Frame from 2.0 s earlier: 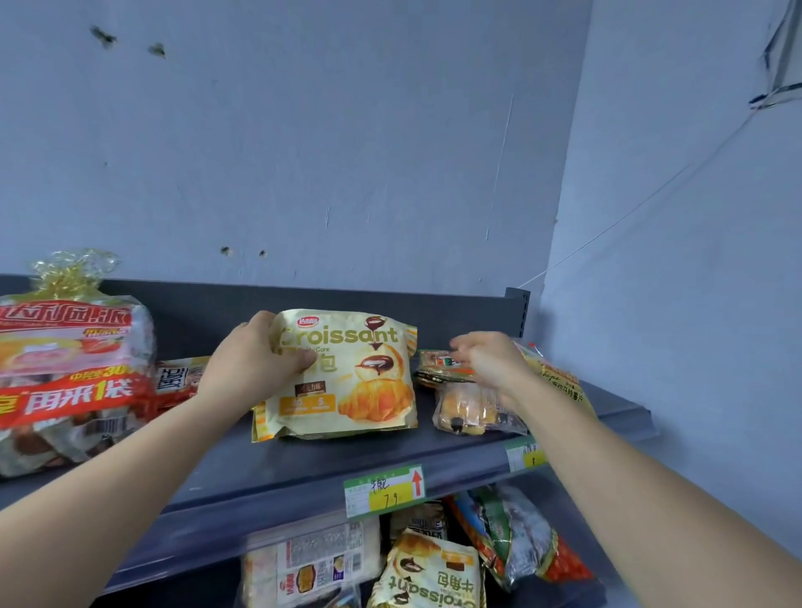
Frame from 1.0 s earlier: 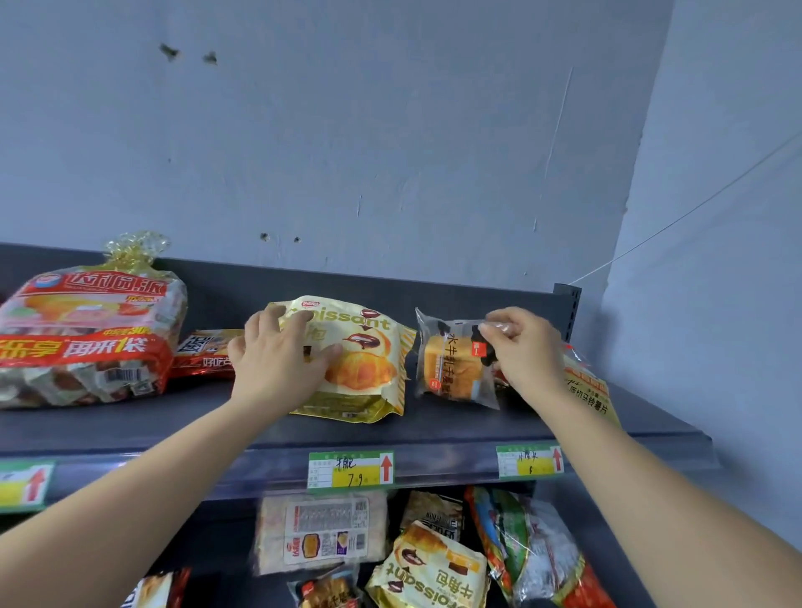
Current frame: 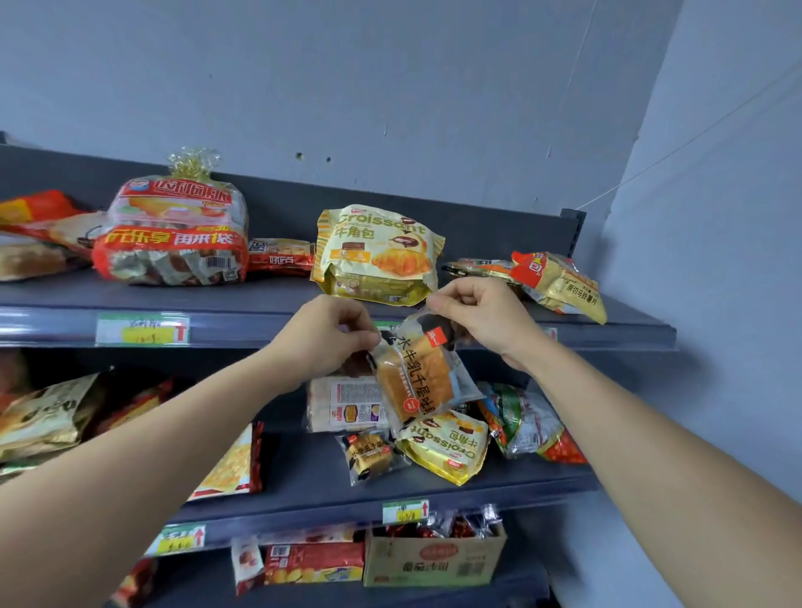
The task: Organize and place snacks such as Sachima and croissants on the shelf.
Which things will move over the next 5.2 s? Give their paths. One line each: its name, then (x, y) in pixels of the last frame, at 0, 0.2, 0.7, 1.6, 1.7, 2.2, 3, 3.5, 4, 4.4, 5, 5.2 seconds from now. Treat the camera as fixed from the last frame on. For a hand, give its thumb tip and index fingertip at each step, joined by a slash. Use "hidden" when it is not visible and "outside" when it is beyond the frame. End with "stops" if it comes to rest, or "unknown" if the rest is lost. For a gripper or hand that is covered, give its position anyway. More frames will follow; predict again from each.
small clear packet of layered bread: (420, 374) (396, 419) (345, 447) (318, 468) (318, 468) (311, 489) (311, 489) hidden hidden hidden hidden hidden
clear sachima pack with purple label: (347, 404) (347, 404) (347, 404) (360, 402) (360, 404) (362, 434) (336, 415) (257, 485) outside outside outside outside
left hand: (375, 337)/(373, 345) (346, 380)/(341, 389) (300, 443)/(302, 444) (292, 460)/(287, 461) (294, 452)/(286, 455) (310, 407)/(296, 414) (261, 397)/(267, 424) (221, 441)/(207, 452) (52, 455)/(27, 487) outside outside outside
right hand: (426, 296)/(428, 307) (413, 347)/(417, 362) (408, 427)/(408, 433) (386, 380)/(391, 374) (385, 372)/(394, 372) (397, 403)/(407, 413) (375, 363)/(374, 361) (288, 389)/(291, 396) (69, 462)/(85, 476) outside outside outside

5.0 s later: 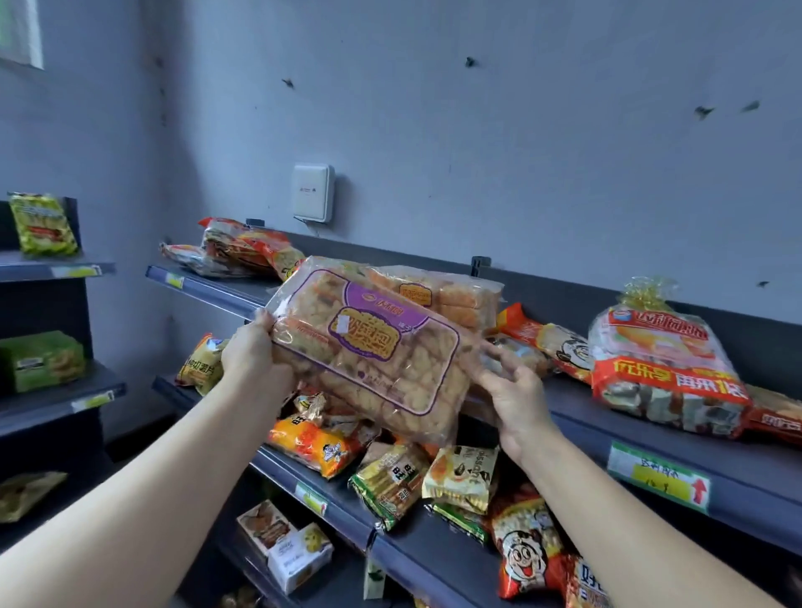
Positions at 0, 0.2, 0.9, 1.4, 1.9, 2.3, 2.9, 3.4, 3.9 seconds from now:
clear sachima pack with purple label: (371, 345) (385, 292) (433, 270) (435, 272) (434, 276) (421, 266) (421, 264) (421, 264) hidden
red Wangzai mini bun bag with cow cartoon: (551, 341) (551, 341) (551, 341) (507, 313) (557, 295) (553, 243) (519, 240) (663, 272) outside
left hand: (271, 304)/(280, 309) (299, 265)/(315, 276) (392, 231)/(369, 238) (401, 231)/(389, 219) (408, 233)/(402, 225) (476, 236)/(477, 221) (526, 290)/(524, 271) (664, 331)/(671, 310) outside
right hand: (459, 358)/(467, 346) (472, 277)/(481, 290) (502, 251)/(502, 257) (508, 328)/(513, 330) (570, 247)/(570, 249) (569, 180)/(570, 184) (594, 194)/(605, 185) (739, 280)/(736, 289) outside

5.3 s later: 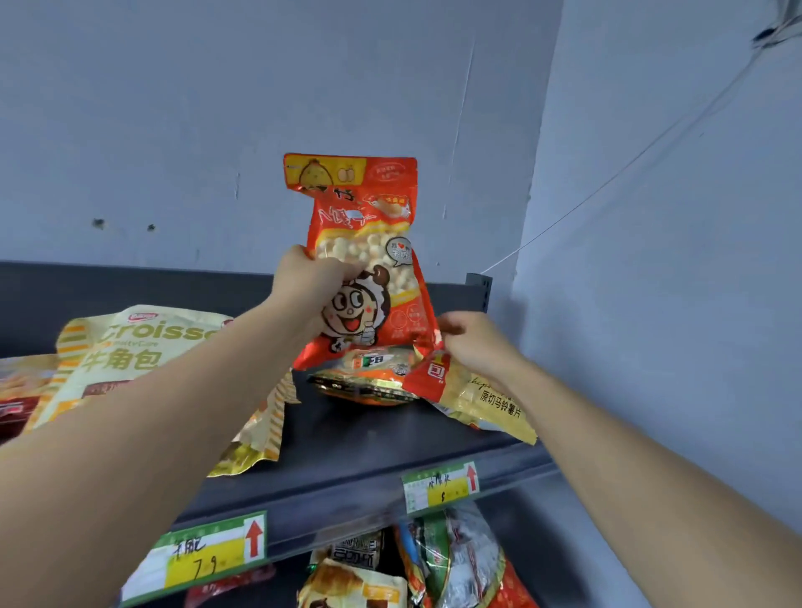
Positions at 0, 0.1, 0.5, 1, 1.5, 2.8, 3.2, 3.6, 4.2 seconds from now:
red Wangzai mini bun bag with cow cartoon: (363, 261) (354, 256) (353, 262) (342, 266) (381, 353) (410, 390) hidden hidden hidden
green-edged Want Want senbei pack: (366, 376) (366, 376) (391, 375) (433, 302) (436, 256) outside hidden hidden hidden
yellow and red potato chip bag: (474, 395) (458, 398) (498, 377) (498, 377) (498, 377) (498, 377) hidden hidden hidden
left hand: (364, 262)/(336, 256) (349, 258)/(317, 249) (342, 256)/(310, 248) (333, 267)/(302, 264) (363, 341)/(334, 325) outside unknown
right hand: (421, 333)/(417, 333) (385, 371)/(387, 352) (421, 385)/(405, 361) (459, 312)/(461, 311) (472, 278)/(473, 270) (169, 328)/(174, 295) unknown

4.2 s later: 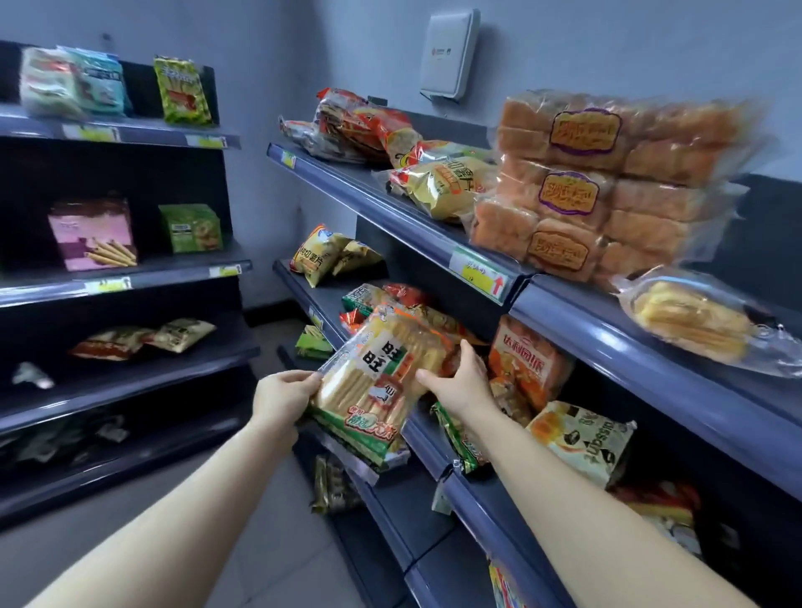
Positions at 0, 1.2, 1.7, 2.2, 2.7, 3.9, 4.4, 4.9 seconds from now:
green-edged Want Want senbei pack: (378, 379) (470, 359) (473, 364) (460, 362) (429, 368) (382, 314) hidden hidden
large orange snow cracker bag: hidden (386, 343) (391, 345) (374, 289) (344, 262) (256, 260) (195, 208) (193, 108)
left hand: (322, 375)/(325, 379) (390, 352)/(374, 349) (394, 354)/(391, 359) (372, 285)/(370, 293) (339, 251)/(334, 265) (212, 234)/(204, 250) (179, 183)/(180, 192) (183, 125)/(198, 141)
right hand: (417, 369)/(461, 338) (484, 363)/(496, 363) (486, 372)/(495, 371) (478, 369)/(485, 373) (440, 381)/(450, 383) (316, 285)/(331, 295) (248, 208)/(259, 222) (221, 103)/(246, 118)

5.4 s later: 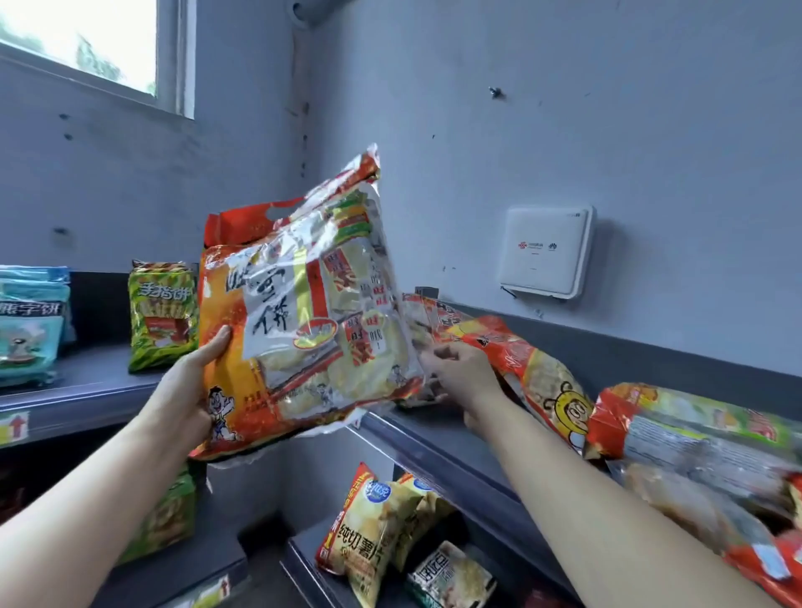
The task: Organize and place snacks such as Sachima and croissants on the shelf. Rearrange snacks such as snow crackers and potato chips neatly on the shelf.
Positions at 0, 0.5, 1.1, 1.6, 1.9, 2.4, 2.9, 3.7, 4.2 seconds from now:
large orange snow cracker bag: (301, 320) (312, 267) (339, 261) (396, 323) (355, 313) stops
red and clear rice cracker bag: (432, 326) (427, 338) (501, 353) (526, 359) (494, 339) (486, 377) (498, 385) (477, 362) (477, 362)
red Wangzai mini bun bag with bee cartoon: (539, 382) (539, 382) (539, 382) (539, 382) (539, 382) (539, 382) (570, 329) (534, 258) (788, 338)
left hand: (238, 329)/(255, 336) (267, 273)/(276, 282) (308, 264)/(304, 282) (370, 293)/(350, 299) (403, 274)/(392, 282) (448, 317)/(442, 296) (465, 325)/(460, 307) (557, 314)/(544, 282) (765, 420)/outside
right hand: (422, 354)/(419, 362) (445, 360)/(442, 340) (518, 307)/(511, 306) (557, 304)/(560, 312) (507, 309)/(500, 306) (508, 344)/(512, 332) (595, 299)/(596, 311) (620, 259)/(636, 244) outside

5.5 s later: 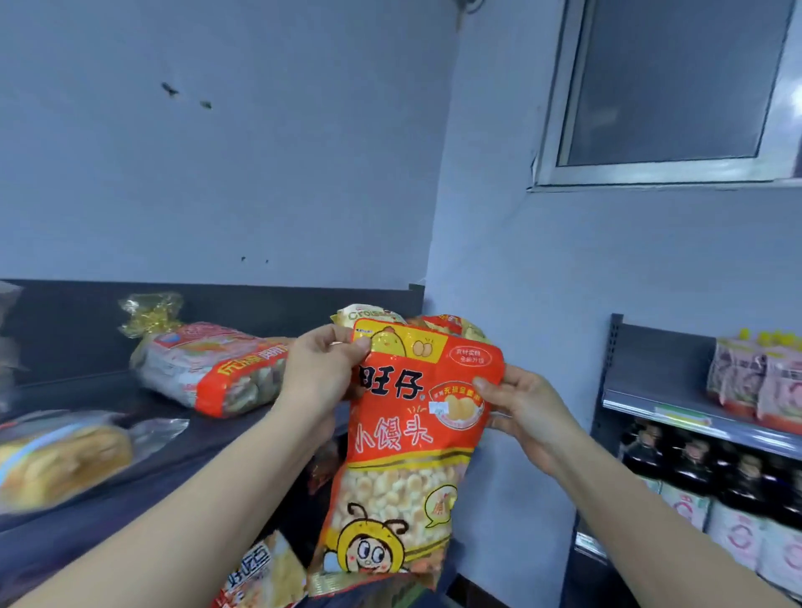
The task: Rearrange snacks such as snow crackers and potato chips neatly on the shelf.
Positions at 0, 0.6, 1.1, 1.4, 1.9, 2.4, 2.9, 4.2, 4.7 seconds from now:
red Wangzai mini bun bag with bee cartoon: (403, 451) (489, 372) (468, 306) (438, 288) (402, 300) (392, 313) (416, 319) hidden hidden
yellow and red potato chip bag: (451, 327) (465, 331) (471, 333) (473, 333) (457, 328) (451, 292) (424, 294) outside hidden
left hand: (365, 339)/(365, 347) (461, 348)/(457, 349) (449, 281)/(446, 284) (424, 265)/(420, 266) (392, 275)/(385, 275) (406, 301)/(392, 306) (419, 267)/(403, 270) outside unknown
right hand: (469, 380)/(465, 370) (516, 316)/(514, 312) (506, 297)/(497, 305) (475, 318)/(476, 320) (459, 329)/(464, 329) (466, 300)/(468, 298) (446, 304)/(446, 298) (239, 595)/(259, 574) unknown

